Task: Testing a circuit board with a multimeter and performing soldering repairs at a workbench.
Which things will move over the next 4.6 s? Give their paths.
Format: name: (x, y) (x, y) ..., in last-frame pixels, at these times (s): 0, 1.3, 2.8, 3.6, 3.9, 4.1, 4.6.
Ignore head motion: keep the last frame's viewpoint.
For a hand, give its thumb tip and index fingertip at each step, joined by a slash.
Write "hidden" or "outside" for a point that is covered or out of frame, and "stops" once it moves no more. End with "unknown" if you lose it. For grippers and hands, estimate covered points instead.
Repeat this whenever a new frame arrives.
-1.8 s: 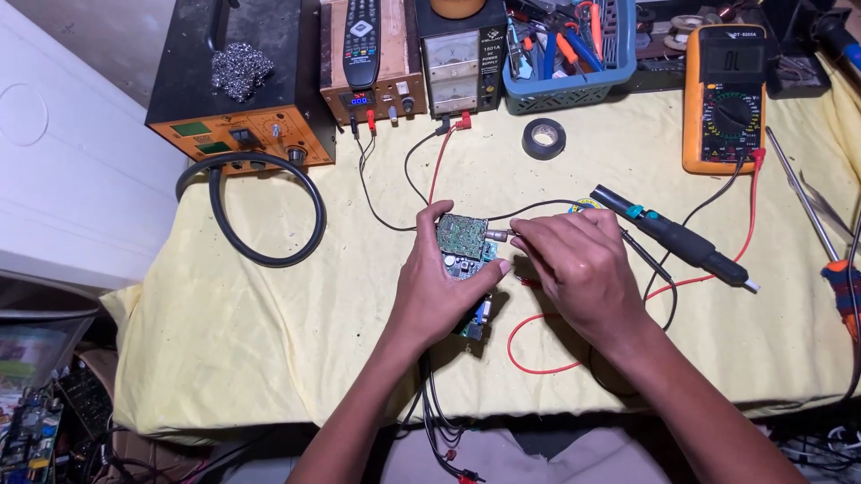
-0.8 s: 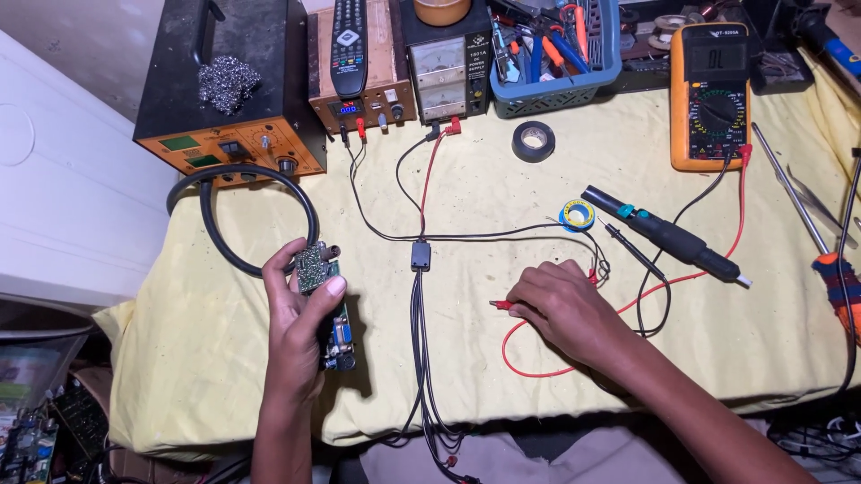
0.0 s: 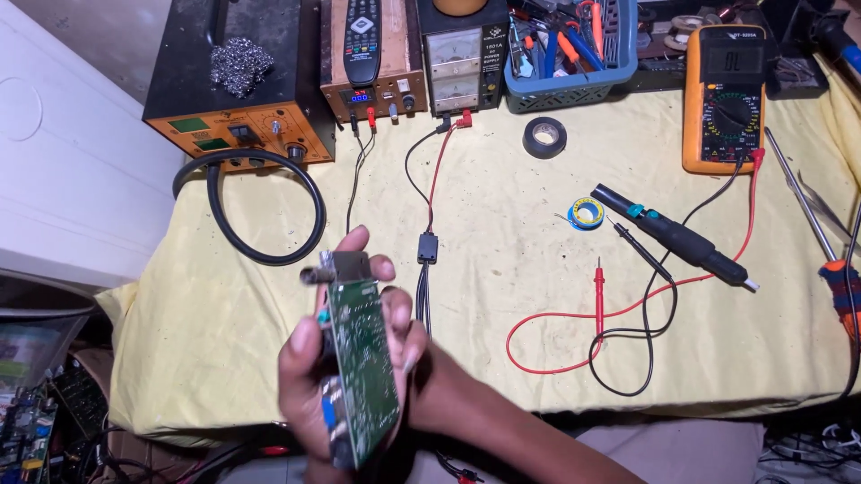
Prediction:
green circuit board: (358, 360) (521, 280) stops
blue-handled soldering iron: hidden hidden outside outside outside outside (660, 280)
small blue and yellow solder spool: (585, 214) (585, 214) (585, 214) (585, 214) (585, 214) (588, 210) (538, 259)
thin black leads with red and black alligator clips: (352, 208) (362, 284) stops
left hand: (309, 317)/(364, 236) (475, 304)/(480, 286) (472, 289)/(473, 284) (472, 278)/(471, 270) (595, 230)/(598, 193) (586, 224)/(605, 188) (557, 265)/(552, 240)
right hand: (271, 315)/(354, 234) (552, 259)/(536, 255) outside unknown

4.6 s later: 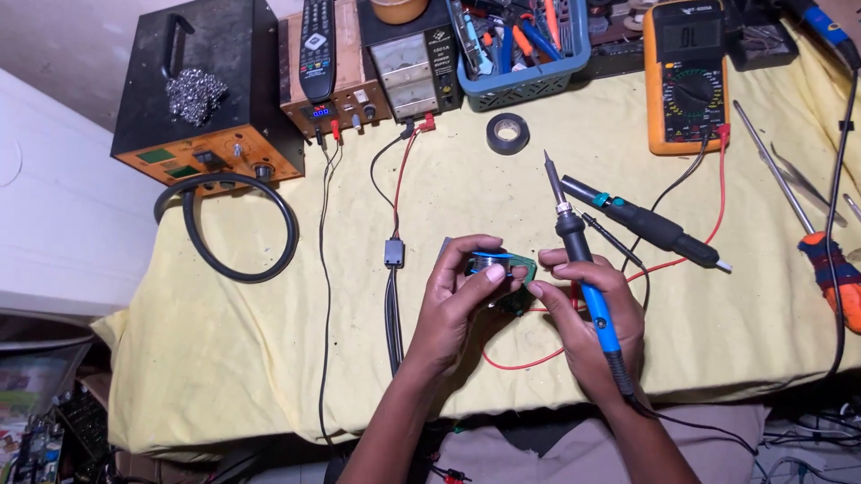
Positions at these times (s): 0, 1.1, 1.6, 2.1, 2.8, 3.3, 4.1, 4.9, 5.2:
green circuit board: (514, 280) (514, 280) (514, 280) (514, 280) (514, 280) (478, 273) (484, 263) (483, 255) (483, 255)
blue-handled soldering iron: (587, 280) (564, 281) (562, 291) (556, 293) (552, 297) (515, 286) (516, 266) (562, 300) (562, 302)
small blue and yellow solder spool: (490, 263) (404, 278) (402, 274) (406, 276) (410, 277) (405, 288) (411, 290) (422, 270) (421, 270)
left hand: (499, 270)/(498, 245) (409, 271)/(420, 264) (428, 272)/(432, 276) (433, 275)/(435, 278) (436, 275)/(434, 275) (420, 269)/(423, 278) (429, 271)/(428, 277) (451, 267)/(447, 273) (451, 267)/(449, 272)
right hand: (534, 288)/(560, 274) (550, 281)/(537, 252) (542, 286)/(533, 273) (539, 292)/(530, 281) (537, 296)/(526, 283) (495, 305)/(500, 283) (495, 300)/(493, 250) (541, 295)/(528, 292) (539, 297)/(526, 293)

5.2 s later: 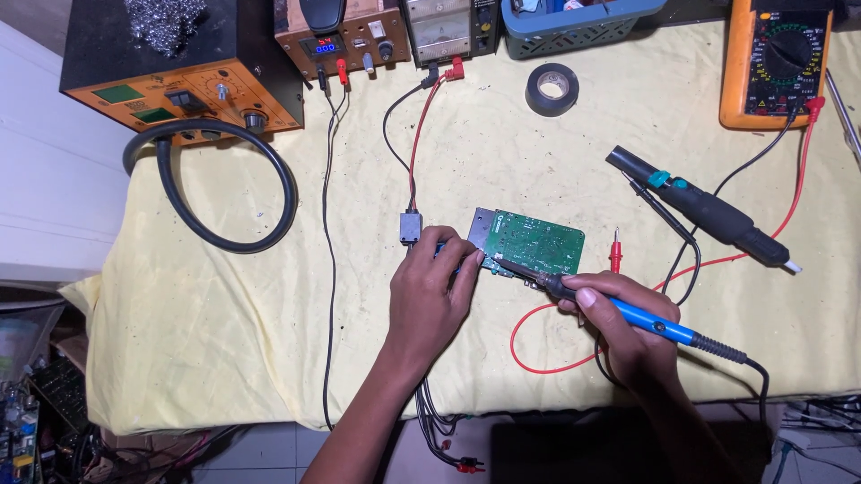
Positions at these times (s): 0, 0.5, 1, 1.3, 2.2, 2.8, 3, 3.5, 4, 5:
small blue and yellow solder spool: (441, 250) (442, 251) (442, 251) (442, 251) (441, 250) (450, 269) (452, 268) (448, 257) (463, 265) (454, 270)

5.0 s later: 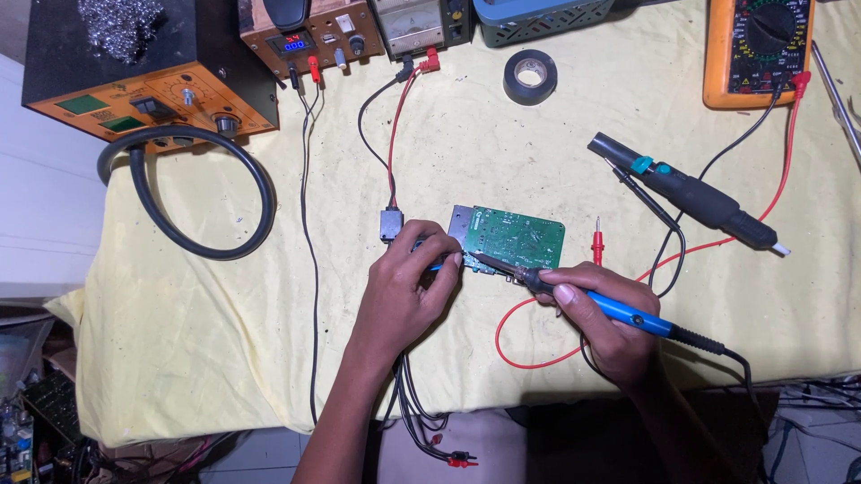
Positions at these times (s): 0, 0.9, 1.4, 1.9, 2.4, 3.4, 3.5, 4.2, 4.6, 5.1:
blue-handled soldering iron: (600, 304) (600, 301) (599, 299) (602, 301) (604, 301) (621, 284) (623, 271) outside outside hidden
small blue and yellow solder spool: (433, 268) (435, 273) (442, 287) (447, 287) (445, 283) (397, 275) (372, 250) (450, 172) (466, 178) (461, 181)
left hand: (454, 255)/(462, 255) (456, 260)/(460, 258) (466, 276)/(464, 264) (467, 274)/(471, 270) (468, 274)/(466, 270) (414, 260)/(422, 251) (391, 246)/(378, 216) (450, 172)/(449, 156) (465, 172)/(465, 160) (375, 191)/(375, 166)
right hand: (560, 285)/(541, 279) (563, 285)/(546, 278) (565, 285)/(546, 278) (566, 285)/(547, 278) (568, 286)/(548, 279) (597, 279)/(586, 260) (594, 276)/(609, 245) outside outside unknown

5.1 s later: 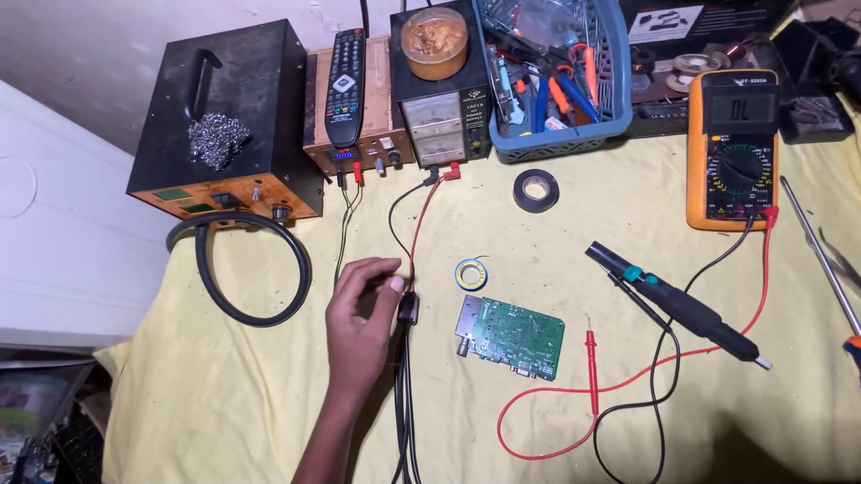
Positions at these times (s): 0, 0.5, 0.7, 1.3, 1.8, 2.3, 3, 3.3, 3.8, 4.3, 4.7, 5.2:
thin black leads with red and black alligator clips: (339, 262) (339, 262) (339, 262) (326, 454) (327, 437) (341, 440) (384, 449) (386, 455) outside outside outside outside
left hand: (397, 283)/(398, 261) (378, 381)/(385, 370) (424, 479)/(389, 453) (337, 464)/(319, 474) (352, 477)/(323, 473) unknown

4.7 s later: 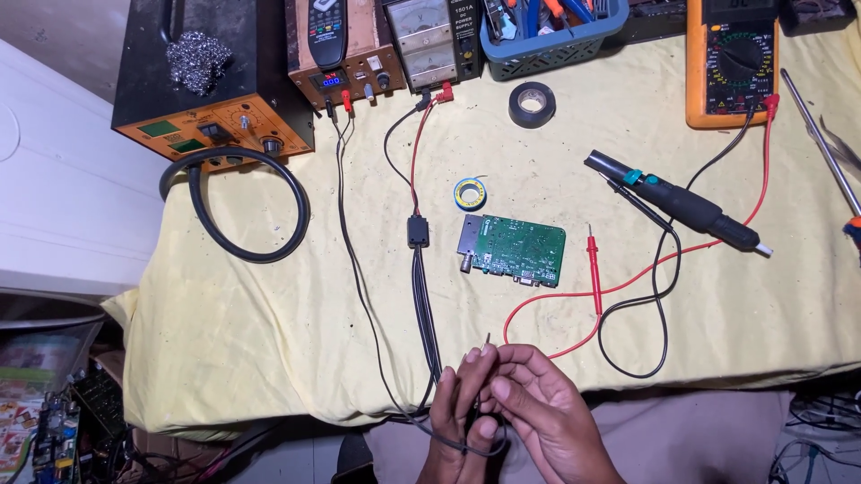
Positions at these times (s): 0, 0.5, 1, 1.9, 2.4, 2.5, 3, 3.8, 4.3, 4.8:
green circuit board: (513, 250) (513, 250) (526, 253) (440, 208) (457, 223) (461, 224) (464, 227) (503, 255) (511, 264) (500, 266)
thin black leads with red and black alligator clips: (428, 429) (421, 395) (441, 393) (440, 371) (454, 347) (454, 348) (456, 346) (457, 386) (459, 399) (433, 396)
left hand: (484, 426)/(451, 371) (453, 479)/(467, 431) (518, 293)/(532, 219) (456, 207)/(421, 193) (482, 230)/(446, 194) (485, 233)/(447, 194) (491, 238)/(452, 197) (523, 269)/(504, 218) (518, 261)/(516, 225) (468, 263)/(478, 240)
right hand: (497, 383)/(491, 361) (502, 364)/(493, 343) (496, 357)/(487, 331) (493, 317)/(482, 320) (499, 305)/(495, 308) (499, 305)/(496, 314) (496, 303)/(510, 330) (576, 443)/(598, 446) (532, 428)/(520, 419) (596, 393)/(567, 366)

